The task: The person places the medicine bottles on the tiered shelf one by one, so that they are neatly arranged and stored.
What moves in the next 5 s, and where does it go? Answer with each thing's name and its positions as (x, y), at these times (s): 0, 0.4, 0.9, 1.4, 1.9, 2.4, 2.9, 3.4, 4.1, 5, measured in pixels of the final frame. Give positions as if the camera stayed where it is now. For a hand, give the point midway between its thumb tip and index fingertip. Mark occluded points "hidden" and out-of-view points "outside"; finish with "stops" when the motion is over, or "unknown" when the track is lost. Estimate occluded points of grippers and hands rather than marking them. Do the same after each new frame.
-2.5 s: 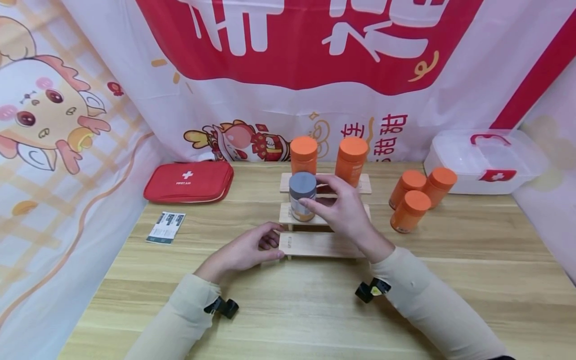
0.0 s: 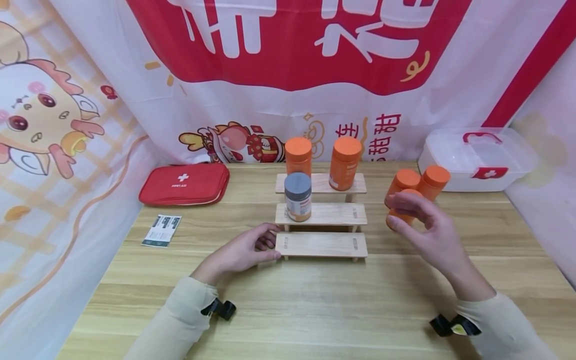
orange medicine bottle: (402, 215) (402, 215) (402, 215) (402, 215) (405, 209) (405, 209) (404, 210) (406, 208) (406, 204) (391, 199)
right hand: (384, 207) (410, 211) (422, 210) (412, 204) (406, 201) (406, 202) (404, 202) (407, 202) (407, 197) (393, 194)

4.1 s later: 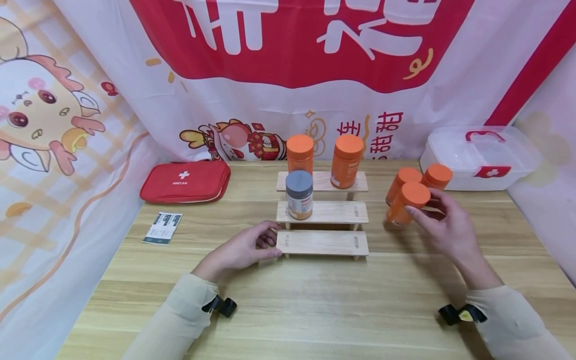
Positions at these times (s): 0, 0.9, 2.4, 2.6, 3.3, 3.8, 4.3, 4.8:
orange medicine bottle: (409, 203) (394, 198) (347, 195) stops
right hand: (409, 196) (395, 193) (346, 188) (346, 187) (346, 187) (346, 187) (357, 189) (396, 192)

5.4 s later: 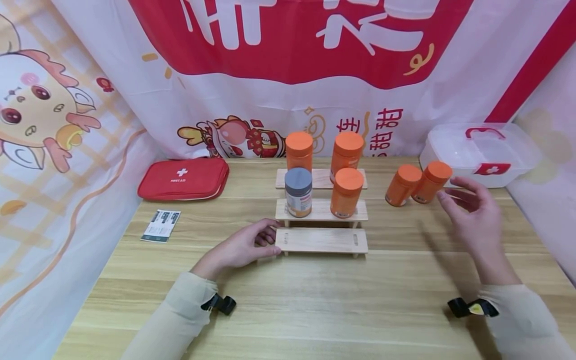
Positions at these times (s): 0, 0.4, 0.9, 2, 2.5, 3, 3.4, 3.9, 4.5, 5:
orange medicine bottle: (432, 182) (432, 182) (432, 181) (431, 182) (433, 184) (442, 189) (444, 198) (435, 207) (408, 217) (370, 228)
right hand: (441, 184) (443, 180) (435, 172) (432, 169) (435, 172) (444, 180) (444, 189) (437, 199) (409, 211) (370, 223)

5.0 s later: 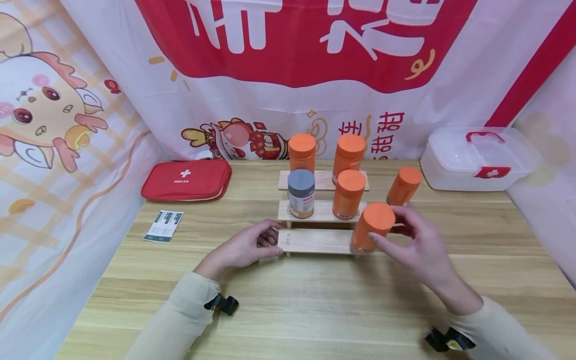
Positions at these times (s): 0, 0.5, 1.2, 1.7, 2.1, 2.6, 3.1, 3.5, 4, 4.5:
orange medicine bottle: (372, 228) (339, 231) (312, 228) (305, 227) stops
right hand: (371, 223) (338, 228) (308, 222) (301, 223) (299, 224) (298, 222) (313, 225) (340, 229) (381, 216) (413, 195)

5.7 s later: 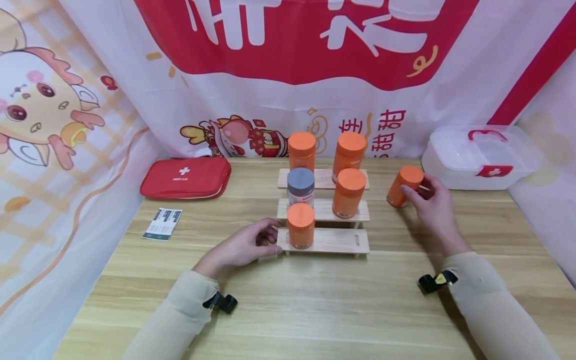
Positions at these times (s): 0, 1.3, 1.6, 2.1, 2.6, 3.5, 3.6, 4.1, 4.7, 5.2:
orange medicine bottle: (405, 186) (406, 188) (408, 190) (415, 193) (419, 200) (398, 216) (394, 217) (376, 224) (354, 226) (349, 227)
right hand: (405, 177) (406, 179) (408, 180) (417, 184) (419, 191) (398, 209) (394, 210) (375, 216) (353, 219) (347, 221)

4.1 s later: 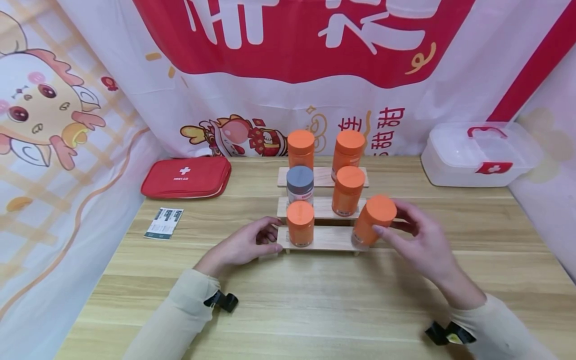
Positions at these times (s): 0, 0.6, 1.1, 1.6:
orange medicine bottle: (374, 221) (354, 223) (348, 225) (348, 225)
right hand: (374, 213) (352, 217) (346, 219) (346, 219)

